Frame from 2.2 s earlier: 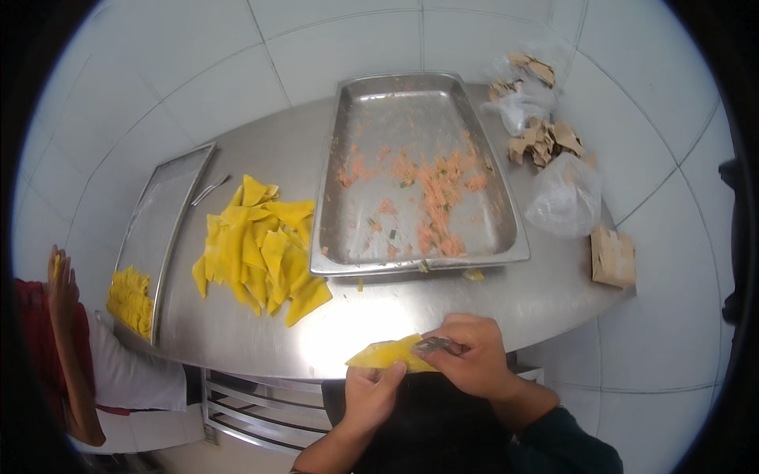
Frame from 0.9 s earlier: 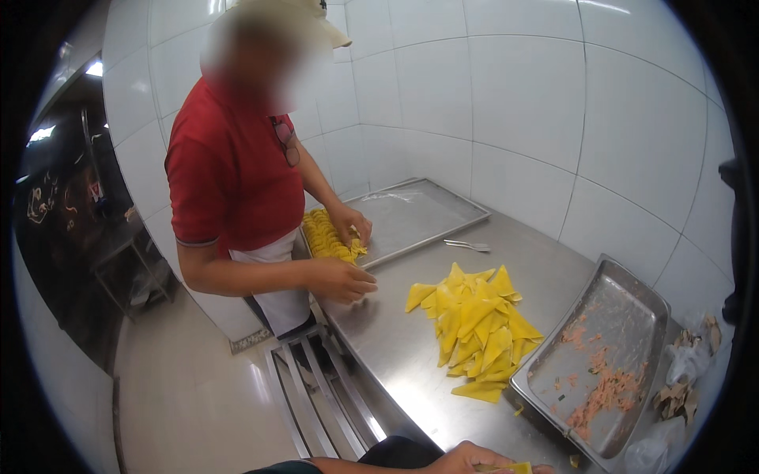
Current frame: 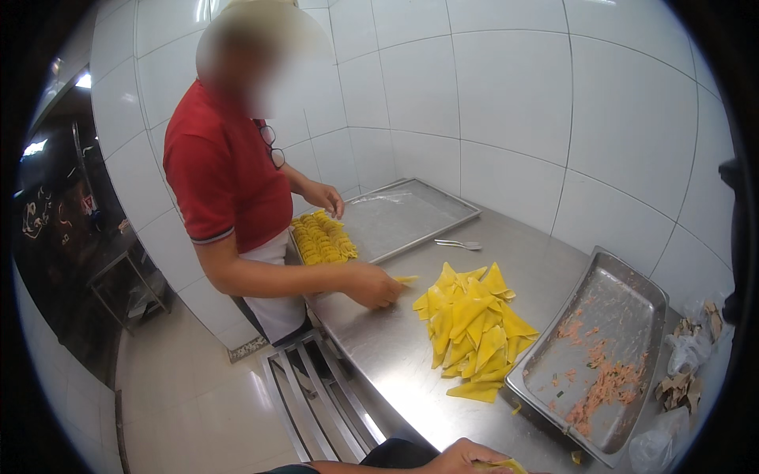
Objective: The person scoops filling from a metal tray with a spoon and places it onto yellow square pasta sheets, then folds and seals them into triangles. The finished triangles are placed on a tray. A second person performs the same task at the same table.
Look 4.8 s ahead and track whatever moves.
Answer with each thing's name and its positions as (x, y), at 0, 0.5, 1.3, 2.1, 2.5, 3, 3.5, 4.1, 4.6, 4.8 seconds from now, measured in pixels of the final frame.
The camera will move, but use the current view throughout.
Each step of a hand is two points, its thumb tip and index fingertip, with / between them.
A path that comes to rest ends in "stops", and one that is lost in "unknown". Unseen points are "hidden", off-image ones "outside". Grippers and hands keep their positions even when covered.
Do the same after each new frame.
folded yellow pasta triangle: (508, 466) (510, 468) (506, 472) (414, 301) stops
small metal spoon: hidden hidden hidden outside (537, 470) (556, 473) hidden hidden hidden hidden
left hand: (507, 471)/(510, 471) (506, 470)/(510, 468) outside/(499, 473) (498, 441)/(498, 439) (498, 437)/(495, 437) (500, 446)/(502, 443) (517, 445)/(515, 440) (514, 443)/(513, 438) stops

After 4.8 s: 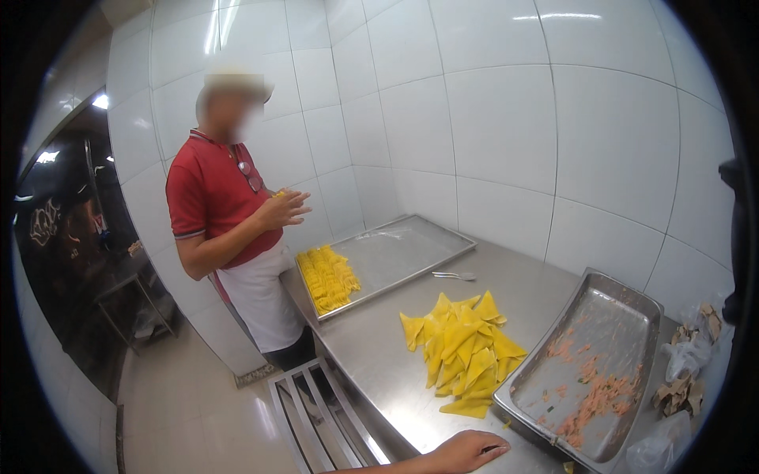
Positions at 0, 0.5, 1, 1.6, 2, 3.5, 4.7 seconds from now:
small metal spoon: hidden hidden hidden hidden hidden (585, 383) (607, 412)
left hand: (504, 452)/(502, 450) (504, 451)/(503, 449) (504, 453)/(503, 451) (505, 455)/(505, 452) (496, 467)/(506, 459) outside/(500, 469) (484, 469)/(500, 416)
right hand: outside outside outside outside outside (595, 394)/(586, 389) (606, 432)/(602, 428)

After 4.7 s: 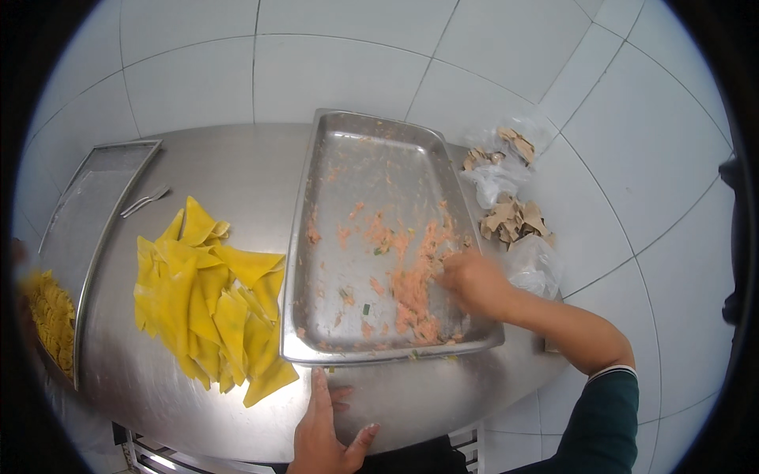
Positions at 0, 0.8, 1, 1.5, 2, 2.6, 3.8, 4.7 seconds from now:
small metal spoon: (439, 270) (462, 198) (446, 196) (475, 269) (466, 249) (470, 267) (463, 274) (449, 292)
deep metal tray of filling: (382, 239) (382, 239) (382, 239) (386, 243) (397, 245) (414, 250) (417, 253) (408, 254)
left hand: (365, 423)/(320, 369) (342, 414)/(283, 366) (347, 415)/(293, 367) (348, 410)/(298, 361) (339, 397)/(341, 353) (391, 420)/(399, 370) (358, 407)/(373, 373) (361, 411)/(374, 372)
right hand: (455, 292)/(446, 289) (490, 206)/(483, 204) (466, 194)/(469, 197) (498, 277)/(499, 274) (491, 255)/(487, 255) (485, 277)/(484, 275) (478, 295)/(478, 290) (459, 282)/(452, 282)

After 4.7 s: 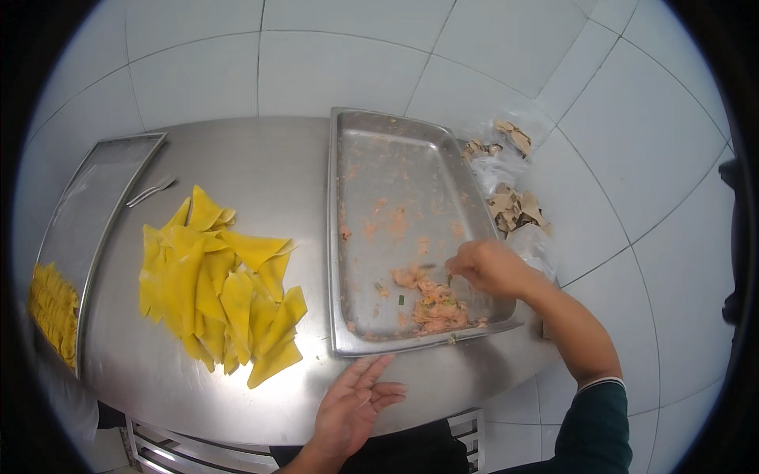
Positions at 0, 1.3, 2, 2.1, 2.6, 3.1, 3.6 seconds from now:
small metal spoon: (449, 277) (440, 275) (492, 321) (499, 309) (415, 195) (450, 272) (425, 263)
right hand: (459, 268)/(452, 267) (462, 276)/(453, 272) (532, 332)/(523, 319) (533, 318)/(529, 309) (437, 204)/(437, 203) (456, 259)/(450, 256) (443, 260)/(437, 256)

